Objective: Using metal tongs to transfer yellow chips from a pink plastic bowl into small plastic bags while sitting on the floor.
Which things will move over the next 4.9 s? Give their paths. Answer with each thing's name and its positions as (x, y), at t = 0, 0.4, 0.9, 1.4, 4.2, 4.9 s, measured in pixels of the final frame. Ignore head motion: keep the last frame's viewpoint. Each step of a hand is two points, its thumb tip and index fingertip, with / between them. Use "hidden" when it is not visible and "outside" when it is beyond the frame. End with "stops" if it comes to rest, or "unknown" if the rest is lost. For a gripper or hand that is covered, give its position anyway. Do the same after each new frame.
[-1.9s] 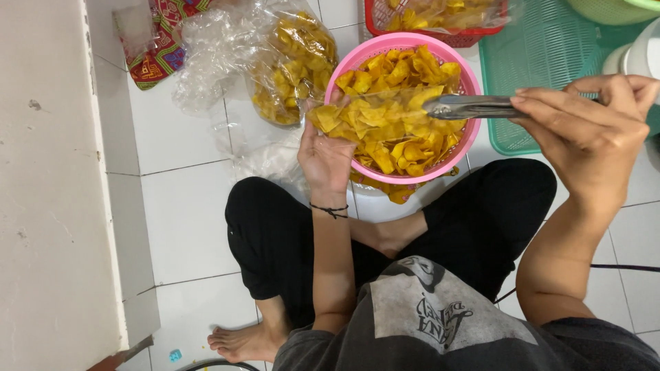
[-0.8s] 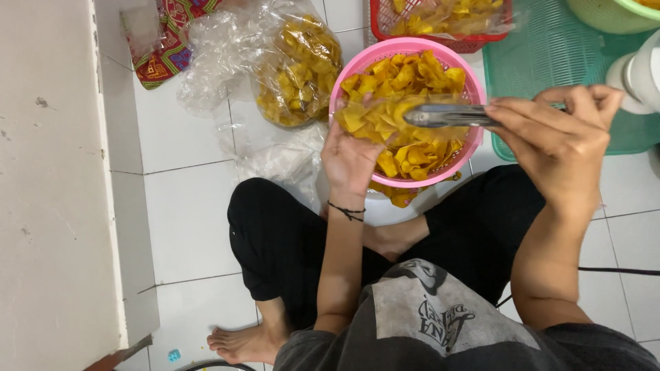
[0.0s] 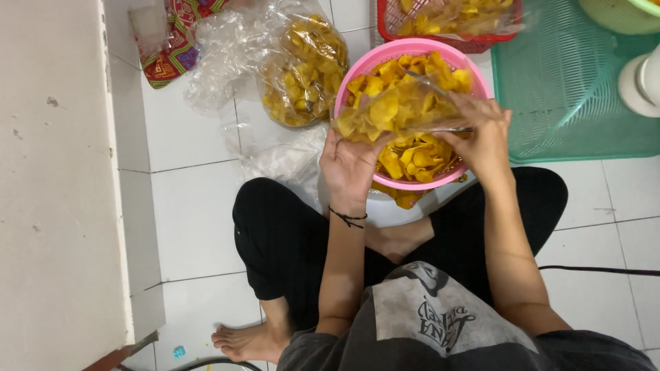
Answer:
metal tongs: (441, 107) (430, 117) (430, 117) (430, 117) (430, 117) (427, 104)
small clear bag full of chips: (397, 111) (402, 116) (439, 163) (588, 37) hidden hidden
rounded yellow chip: (385, 109) (400, 113) hidden hidden hidden hidden
left hand: (327, 128)/(349, 104) (332, 131)/(348, 100) (301, 139)/(336, 102) (300, 167)/(283, 147) (266, 168)/(256, 157) (286, 106)/(269, 75)
right hand: (432, 138)/(445, 94) (434, 166)/(447, 99) (555, 157)/(530, 147) outside/(654, 6) outside (417, 127)/(431, 58)

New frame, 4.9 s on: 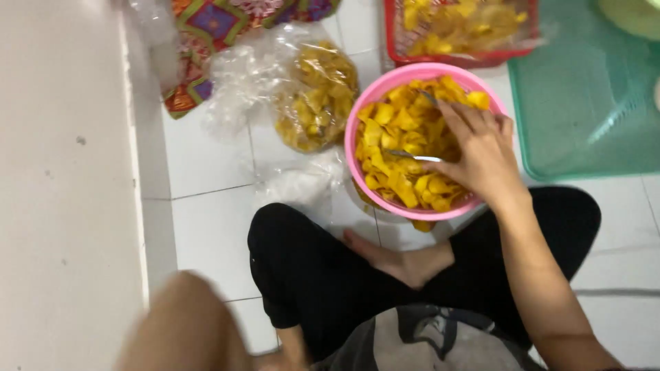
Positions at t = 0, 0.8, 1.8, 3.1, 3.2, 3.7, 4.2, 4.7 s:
metal tongs: (438, 141) (446, 144) (466, 159) stops
small clear plastic bag: hidden hidden (303, 161) (310, 164) (324, 189) (388, 193) (409, 204) (441, 216)
left hand: (290, 162)/(272, 136) (306, 167)/(306, 165) (295, 153)/(298, 149) (257, 175)/(298, 155) (278, 166)/(289, 157) (292, 195)/(312, 198) (380, 170)/(384, 163) (444, 207)/(448, 202)
right hand: (426, 169)/(439, 103) (433, 173)/(453, 121) (334, 194)/(340, 173) (329, 180)/(333, 185) (340, 196)/(350, 203) (418, 202)/(403, 190) (440, 238)/(423, 212) (473, 204)/(478, 197)

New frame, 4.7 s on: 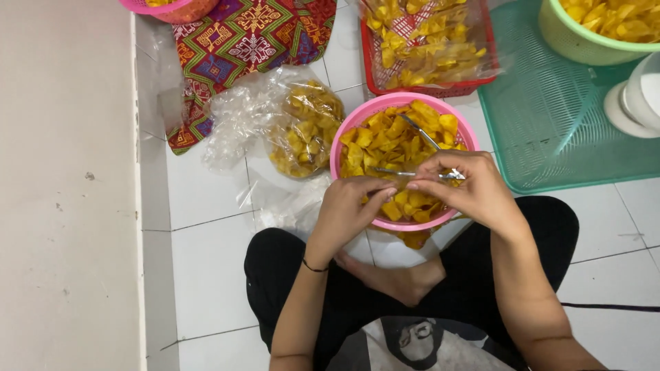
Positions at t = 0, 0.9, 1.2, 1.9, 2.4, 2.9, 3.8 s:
small clear plastic bag: (390, 201) (379, 229) (370, 238) (382, 206) (388, 120) (368, 185) (373, 191)
left hand: (391, 193)/(395, 188) (393, 209)/(402, 206) (395, 214)/(404, 217) (384, 188)/(409, 188) (375, 198)/(391, 153) (329, 166)/(324, 143) (315, 171)/(305, 159)
right hand: (416, 187)/(419, 180) (440, 231)/(452, 154) (425, 212)/(431, 205) (424, 202)/(433, 199) (425, 127)/(433, 125) (407, 205)/(399, 204) (423, 210)/(402, 192)

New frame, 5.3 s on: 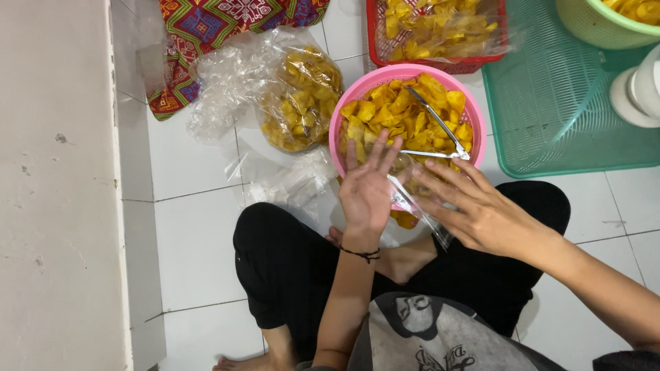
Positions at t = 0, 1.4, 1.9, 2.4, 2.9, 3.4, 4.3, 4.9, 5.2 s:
metal tongs: (433, 139) (433, 139) (433, 139) (430, 139) (440, 121) (421, 148) (476, 115) (498, 163) (461, 171)
small clear plastic bag: (397, 194) (398, 185) (398, 181) (355, 174) (329, 171) (326, 171) (330, 170) (363, 173) (383, 182)
long yellow chip: hidden hidden hidden hidden hidden hidden (400, 137) (406, 176) (378, 182)
left hand: (369, 165)/(355, 132) (369, 172)/(339, 135) (386, 175)/(358, 137) (333, 176)/(304, 145) (308, 177)/(280, 151) (302, 177)/(275, 155) (308, 176)/(282, 152) (332, 176)/(290, 142) (361, 177)/(319, 134)
right hand: (435, 215)/(416, 201) (445, 226)/(442, 180) (427, 213)/(415, 203) (433, 163)/(447, 112) (441, 141)/(439, 108) (437, 152)/(401, 136) (506, 115)/(481, 93) (528, 168)/(513, 156) (484, 177)/(473, 165)

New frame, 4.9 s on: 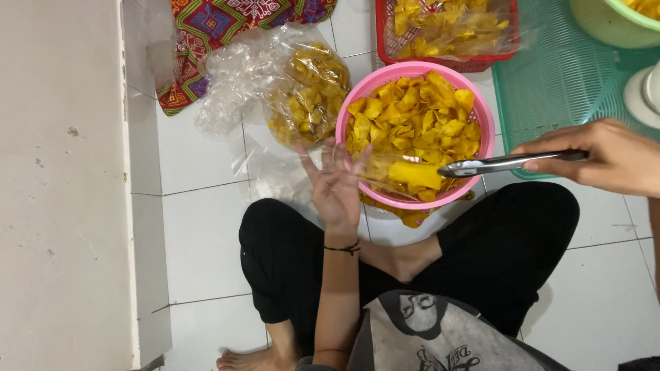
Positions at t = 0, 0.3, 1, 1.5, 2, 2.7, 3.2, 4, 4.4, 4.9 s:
metal tongs: (510, 163) (471, 171) (464, 168) (457, 170) (494, 174) (499, 114) (500, 107) (541, 188) (486, 185) (465, 181)
small clear plastic bag: (371, 170) (392, 180) (396, 175) (403, 172) (382, 173) (381, 178) (382, 178) (381, 175) (399, 173) (413, 169)
long yellow chip: (415, 174) (387, 180) (370, 165) (365, 157) (346, 165) (347, 169) (348, 169) (339, 167) (354, 165) (368, 158)
flat yellow chip: hidden hidden hidden hidden hidden (442, 87) (440, 83) (432, 184) (394, 175) (385, 163)
left hand: (340, 173)/(299, 137) (370, 175)/(328, 130) (365, 165)/(353, 143) (396, 167)/(375, 133) (346, 157)/(329, 136) (322, 164)/(337, 136) (326, 163)/(337, 140) (313, 163)/(321, 147) (330, 162)/(337, 136) (363, 161)/(364, 131)
right hand: (541, 169)/(525, 156) (495, 177)/(484, 165) (495, 169)/(465, 149) (473, 174)/(451, 158) (512, 201)/(505, 162) (498, 130)/(502, 105) (503, 115)/(504, 96) (566, 203)/(551, 178) (496, 195)/(486, 174) (477, 191)/(469, 167)

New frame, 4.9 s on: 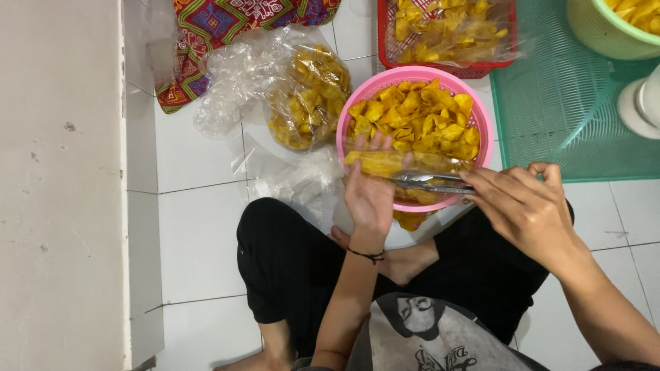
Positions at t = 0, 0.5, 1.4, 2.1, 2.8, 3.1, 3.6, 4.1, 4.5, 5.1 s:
metal tongs: (462, 184) (456, 185) (514, 120) (546, 138) (520, 173) (503, 173) (467, 179) (455, 174) (465, 170) (538, 164)
small clear plastic bag: (410, 172) (409, 178) (381, 170) (375, 168) (383, 170) (388, 171) (396, 172) (390, 169) (393, 168) (364, 160)
long yellow chip: (366, 160) (367, 162) (341, 164) (337, 164) (342, 163) (346, 163) (348, 159) (337, 163) (342, 163) (313, 166)
flat yellow chip: (383, 165) (379, 170) (354, 168) (349, 167) (355, 166) (359, 165) hidden hidden hidden hidden
broad yellow chip: hidden hidden (447, 109) (442, 122) (422, 169) (406, 169) (377, 169) (372, 158) (376, 160) (344, 159)
left hand: (361, 163)/(363, 134) (358, 163)/(366, 141) (323, 162)/(325, 144) (320, 162)/(320, 147) (325, 162)/(326, 144) (330, 163)/(330, 144) (344, 162)/(354, 140) (364, 159)/(361, 137) (353, 159)/(357, 137) (320, 161)/(299, 151)
right hand: (473, 194)/(465, 170) (464, 197)/(454, 172) (522, 130)/(520, 107) (555, 149)/(554, 129) (538, 186)/(528, 167) (518, 185)/(510, 164) (479, 187)/(466, 167) (468, 182)/(455, 160) (479, 178)/(465, 157) (551, 176)/(545, 157)

